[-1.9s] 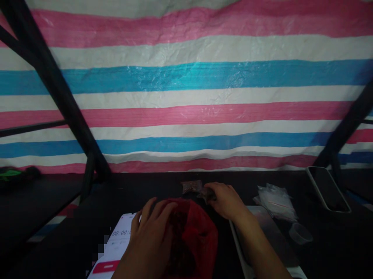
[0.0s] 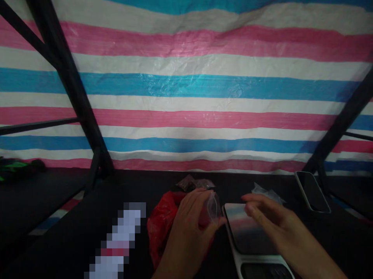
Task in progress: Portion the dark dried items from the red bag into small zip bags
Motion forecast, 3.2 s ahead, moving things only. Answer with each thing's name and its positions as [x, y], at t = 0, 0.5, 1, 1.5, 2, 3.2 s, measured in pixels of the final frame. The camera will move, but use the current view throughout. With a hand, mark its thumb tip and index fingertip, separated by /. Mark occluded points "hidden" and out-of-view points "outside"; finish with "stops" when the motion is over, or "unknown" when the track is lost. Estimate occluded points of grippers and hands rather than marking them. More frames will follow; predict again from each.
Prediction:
small clear zip bag: [210, 208] [195, 201] [182, 202] [175, 206] [191, 210] hidden
white digital kitchen scale: [252, 240] [253, 244] [243, 231] stops
left hand: [213, 215]/[212, 194] [206, 203]/[197, 185] [195, 203]/[184, 181] [190, 204]/[181, 184] [201, 211]/[198, 195] unknown
right hand: [245, 208]/[239, 202] [275, 263]/[268, 229] [262, 250]/[258, 216] [267, 245]/[260, 219] [267, 246]/[260, 221] [277, 223]/[286, 210]

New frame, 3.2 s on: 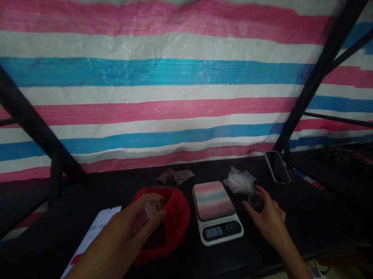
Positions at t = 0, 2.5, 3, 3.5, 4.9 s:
small clear zip bag: hidden [112, 268] [136, 251] [135, 227] [155, 213]
small clear plastic scoop cup: [255, 201] [168, 213] [175, 208] hidden [160, 200]
right hand: [246, 200]/[255, 186] [170, 221]/[157, 211] [178, 225]/[161, 218] [166, 220]/[159, 220] [161, 207]/[158, 188]

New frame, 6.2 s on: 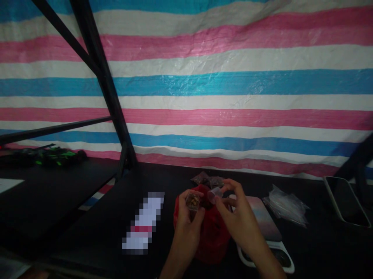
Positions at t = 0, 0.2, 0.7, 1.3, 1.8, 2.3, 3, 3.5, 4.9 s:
small clear zip bag: [193, 204] [186, 204] [188, 206] [198, 208] [196, 208] [177, 204] [166, 203] [197, 210] [179, 208]
small clear plastic scoop cup: [214, 195] [207, 206] [213, 205] [216, 204] [209, 210] [207, 198] [211, 196] [216, 195] [208, 200]
left hand: [203, 205]/[197, 194] [191, 203]/[187, 192] [199, 205]/[194, 192] [206, 209]/[200, 196] [204, 207]/[201, 196] [188, 195]/[182, 196] [178, 190]/[176, 198] [205, 212]/[198, 198] [186, 207]/[182, 199]
right hand: [215, 194]/[220, 182] [208, 211]/[204, 193] [216, 208]/[210, 196] [217, 206]/[208, 200] [212, 209]/[200, 200] [208, 199]/[204, 191] [198, 212]/[194, 203] [219, 191]/[220, 185] [209, 200]/[205, 194]

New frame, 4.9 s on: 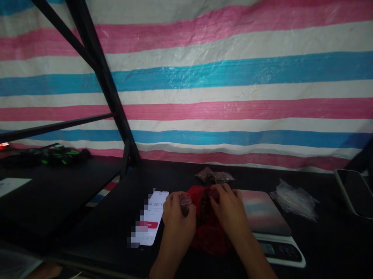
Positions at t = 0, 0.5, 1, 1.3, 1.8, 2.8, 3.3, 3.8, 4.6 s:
small clear zip bag: [185, 203] [183, 206] [179, 202] [191, 198] [204, 204] hidden hidden hidden [183, 230]
small clear plastic scoop cup: [214, 195] [215, 196] [216, 198] [217, 200] [209, 191] [227, 226] [220, 224] [214, 214] [214, 204]
left hand: [192, 202]/[187, 195] [186, 193]/[186, 194] [183, 190]/[181, 192] [197, 197]/[191, 185] [211, 205]/[203, 188] unknown
right hand: [214, 195]/[210, 189] [204, 201]/[198, 195] [205, 212]/[197, 205] [221, 194]/[216, 189] [215, 198]/[206, 187] [233, 238]/[217, 229] [220, 228]/[211, 221] [213, 217]/[208, 209] [218, 198]/[214, 194]

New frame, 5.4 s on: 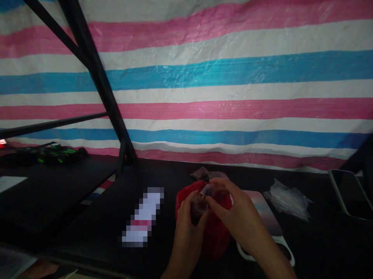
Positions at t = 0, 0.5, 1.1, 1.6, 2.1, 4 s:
small clear zip bag: [198, 208] [196, 208] [176, 208] [196, 217] [227, 212] [252, 205]
left hand: [204, 207]/[197, 192] [202, 206]/[193, 190] [177, 206]/[173, 188] [195, 214]/[189, 198] [225, 201]/[223, 203] unknown
right hand: [209, 197]/[206, 183] [207, 196]/[204, 181] [206, 199]/[201, 191] [203, 206]/[198, 205] [237, 203]/[234, 197] [280, 190]/[275, 191]

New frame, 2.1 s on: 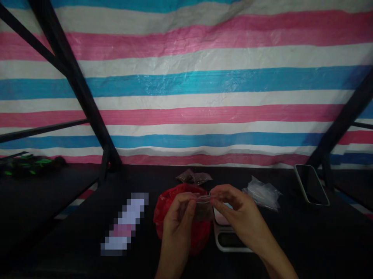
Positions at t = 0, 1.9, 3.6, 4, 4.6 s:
small clear zip bag: [203, 209] [231, 202] [232, 200] [220, 207] [190, 235]
right hand: [209, 200]/[208, 195] [253, 186]/[251, 187] [242, 188]/[240, 191] [228, 190]/[226, 193] [178, 211]/[177, 209]

